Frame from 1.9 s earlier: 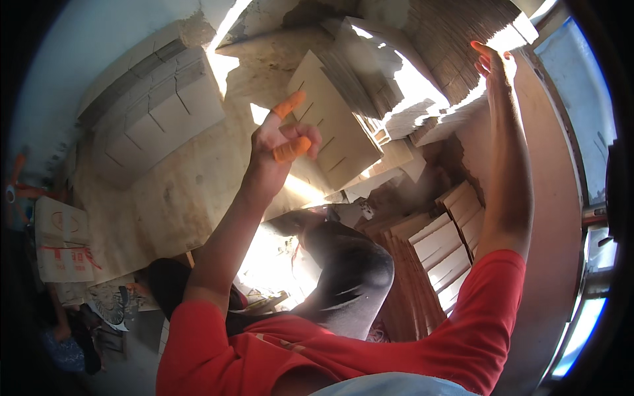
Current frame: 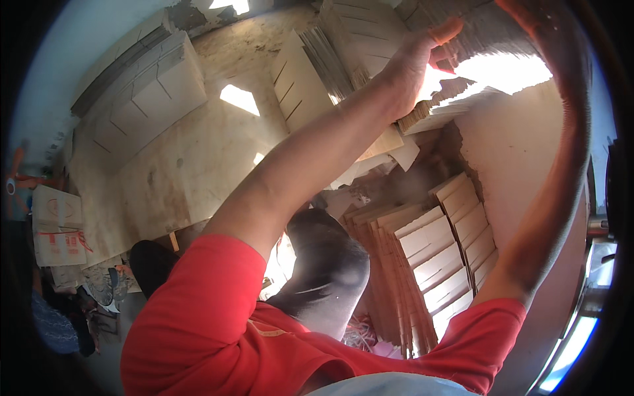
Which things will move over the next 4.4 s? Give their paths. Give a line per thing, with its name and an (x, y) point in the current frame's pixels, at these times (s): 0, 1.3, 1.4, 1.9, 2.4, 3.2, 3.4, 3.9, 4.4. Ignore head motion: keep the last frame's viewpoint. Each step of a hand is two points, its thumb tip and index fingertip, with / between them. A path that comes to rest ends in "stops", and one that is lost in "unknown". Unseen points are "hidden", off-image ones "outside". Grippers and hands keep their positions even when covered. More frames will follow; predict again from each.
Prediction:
stack of short slotted cardboard sheets: (490, 42) (271, 109) (273, 112) (277, 111) (284, 109) (249, 123) stops
stack of long slotted cardboard strips: hidden (162, 332) (162, 332) (162, 332) (162, 332) (162, 332) (162, 332) (176, 332) (180, 333)
left hand: (465, 30)/(461, 45) (220, 133)/(217, 123) (222, 129)/(215, 123) (257, 130)/(245, 122) (121, 243)/(116, 230) (180, 335)/(190, 345) (181, 330)/(193, 333) (195, 325)/(198, 325) (191, 338)/(193, 334)
right hand: (502, 0)/outside (258, 190)/(252, 174) (249, 188)/(234, 167) (263, 154)/(284, 108) (294, 127)/(312, 85) (166, 215)/(147, 195) (135, 267)/(121, 255) (168, 310)/(155, 292) (179, 310)/(181, 300)

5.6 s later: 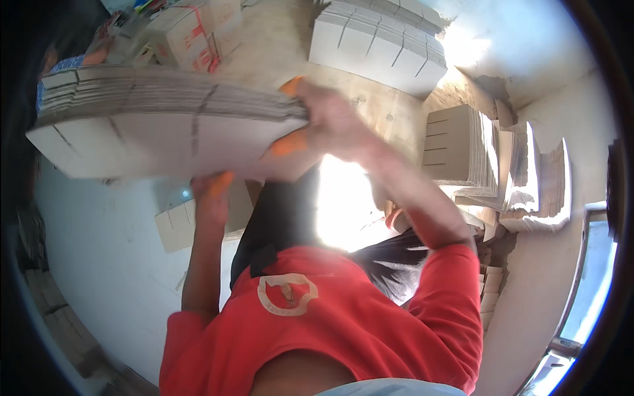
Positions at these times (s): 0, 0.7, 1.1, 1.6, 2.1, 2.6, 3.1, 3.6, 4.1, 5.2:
stack of long slotted cardboard strips: (173, 127) (385, 59) (393, 61) stops
short slotted cardboard sheet: hidden hidden hidden (449, 143) (457, 139) (489, 113) (472, 129) (470, 106) (469, 102) (458, 104)
left hand: (227, 164)/(221, 144) (359, 102)/(356, 97) (352, 70)/(353, 55) (402, 69)/(411, 56) (403, 66)/(409, 61) (410, 69)/(412, 66) (406, 69)/(417, 65) (406, 71)/(415, 69) (408, 77)/(411, 75) (409, 106)/(410, 108)
right hand: (293, 140)/(294, 96) (443, 83)/(444, 59) (471, 140)/(487, 130) (465, 162)/(479, 160) (483, 151)/(484, 162) (494, 142)/(502, 148) (476, 149)/(484, 150) (476, 129)/(484, 129) (475, 128)/(484, 124) (466, 124)/(480, 112)

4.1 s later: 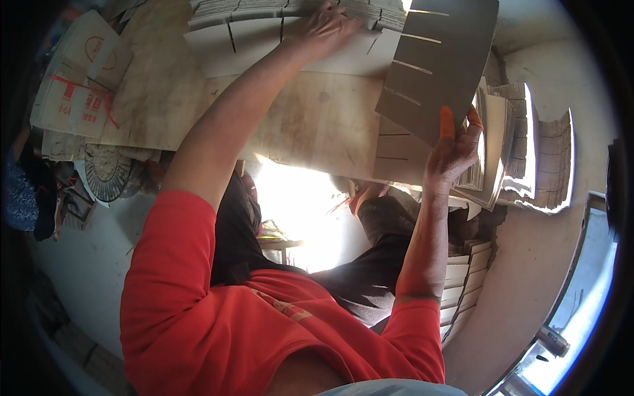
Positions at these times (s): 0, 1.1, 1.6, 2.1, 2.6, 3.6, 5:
short slotted cardboard sheet: (438, 67) (419, 75) (395, 58) (418, 48) (414, 51) (397, 53) (398, 59)
long slotted cardboard strip: (292, 48) (285, 67) (266, 93) (316, 114) (310, 125) (298, 127) (310, 146)
long slotted cardboard strip: hidden hidden hidden hidden (272, 54) (298, 89) (307, 120)
left hand: (341, 34)/(345, 31) (344, 81)/(346, 83) (345, 116)/(343, 112) (339, 21)/(348, 10) (343, 43)/(349, 45) (342, 31)/(347, 8) (349, 64)/(351, 67)
right hand: (449, 111)/(465, 102) (433, 109)/(458, 91) (397, 112)/(406, 107) (413, 111)/(428, 101) (419, 112)/(440, 93) (392, 113)/(419, 91) (396, 119)/(405, 102)

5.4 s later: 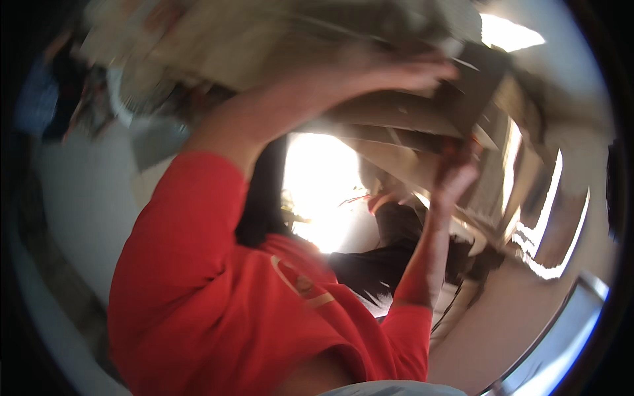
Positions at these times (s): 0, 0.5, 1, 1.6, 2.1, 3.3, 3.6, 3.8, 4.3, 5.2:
short slotted cardboard sheet: (474, 91) (459, 91) (471, 97) (473, 97) (467, 99) (473, 104) (484, 105) (491, 109) (487, 107) (458, 111)
long slotted cardboard strip: (371, 135) (360, 147) (377, 137) (381, 139) (375, 134) (381, 136) (391, 139) (397, 142) (393, 143) (376, 133)
long slotted cardboard strip: (381, 111) (391, 130) (383, 118) (381, 115) (376, 111) (373, 113) (382, 120) (383, 123) (378, 119) (362, 109)
long slotted cardboard strip: (357, 45) (312, 51) (357, 63) (354, 72) (364, 42) (403, 85) (419, 88) (424, 93) (420, 93) (392, 96)
long slotted cardboard strip: hidden hidden hidden hidden hidden hidden (383, 24) (383, 28) (381, 35) (380, 59)
left hand: (441, 79)/(448, 77) (454, 86)/(450, 85) (424, 87)/(430, 87) (418, 81)/(427, 82) (426, 72)/(433, 70) (445, 43)/(450, 28) (439, 37)/(446, 36) (441, 39)/(446, 39) (429, 46)/(433, 50) (419, 62)/(428, 57)
right hand: (455, 143)/(466, 129) (472, 150)/(474, 138) (453, 144)/(463, 137) (453, 142)/(464, 136) (443, 143)/(453, 135) (445, 147)/(456, 145) (452, 152)/(461, 149) (457, 153)/(466, 151) (455, 154)/(465, 149) (450, 146)/(461, 125)

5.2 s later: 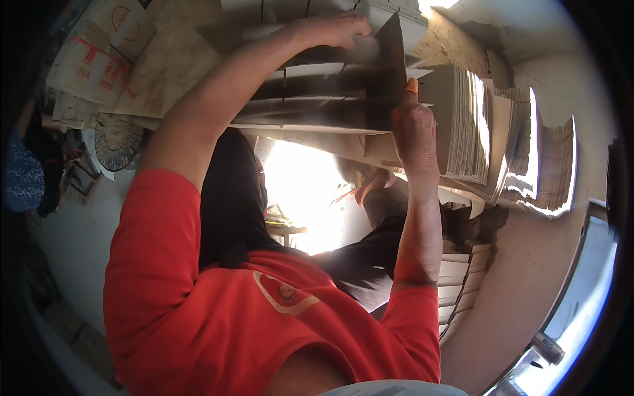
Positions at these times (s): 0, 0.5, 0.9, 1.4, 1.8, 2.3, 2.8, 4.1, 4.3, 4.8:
short slotted cardboard sheet: (388, 74) (384, 84) (365, 154) stops
long slotted cardboard strip: (307, 127) (275, 128) (273, 135) (273, 135) (273, 135) (272, 127) (276, 125) (290, 118) stops
long slotted cardboard strip: (307, 107) (282, 98) (282, 92) (296, 83) (272, 75) (272, 75) (272, 75) (260, 78) stops
long slotted cardboard strip: (307, 86) (277, 87) (205, 75) stops
long slotted cardboard strip: (302, 54) (292, 44) (286, 44) (258, 32) stops
short slotted cardboard sheet: hidden hidden hidden (435, 112) (481, 104) (399, 80) (385, 76) (361, 75) (346, 75) (328, 75)
left hand: (351, 43)/(359, 35) (292, 50)/(299, 25) (269, 36)/(277, 24) (274, 58)/(284, 55) (286, 90)/(303, 65) (300, 107)/(305, 100) (303, 110)/(308, 102) (305, 107)/(313, 96) (306, 106)/(314, 96) (307, 100)/(317, 92)
right hand: (405, 113)/(410, 89) (397, 98)/(403, 75) (425, 96)/(423, 95) (440, 144)/(455, 142) (491, 139)/(513, 129) (440, 111)/(462, 81) (427, 105)/(451, 77) (411, 107)/(426, 74) (393, 103)/(405, 68) (367, 93)/(373, 57)

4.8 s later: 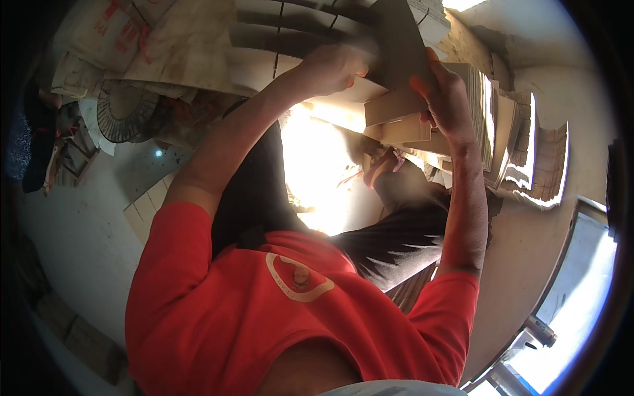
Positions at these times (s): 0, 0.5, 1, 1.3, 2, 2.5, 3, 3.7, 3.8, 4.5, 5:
long slotted cardboard strip: (305, 48) (313, 62) (347, 75) (337, 71) (319, 66) (311, 56) (312, 53) (304, 52) (305, 49) (310, 56) (318, 62)
short slotted cardboard sheet: (396, 59) (384, 75) (362, 129) stops
short slotted cardboard sheet: hidden hidden (451, 106) (452, 103) (460, 65) (382, 48) (363, 41) (342, 45) (335, 45) (337, 56) (332, 69)
left hand: (347, 79)/(358, 73) (348, 93)/(355, 87) (330, 102)/(346, 76) (310, 98)/(322, 70) (292, 81)/(302, 73) (296, 79)/(305, 74) (302, 74)/(315, 72) (305, 71)/(314, 65) (306, 72)/(316, 64) (302, 75)/(311, 63) (298, 78)/(310, 62)
right hand: (416, 80)/(420, 51) (393, 119)/(396, 85) (456, 132)/(472, 133) (465, 121)/(476, 133) (491, 99)/(505, 92) (420, 70)/(440, 49) (393, 66)/(416, 37) (358, 71)/(362, 37) (350, 70)/(351, 46) (359, 69)/(356, 43) (380, 90)/(402, 65)

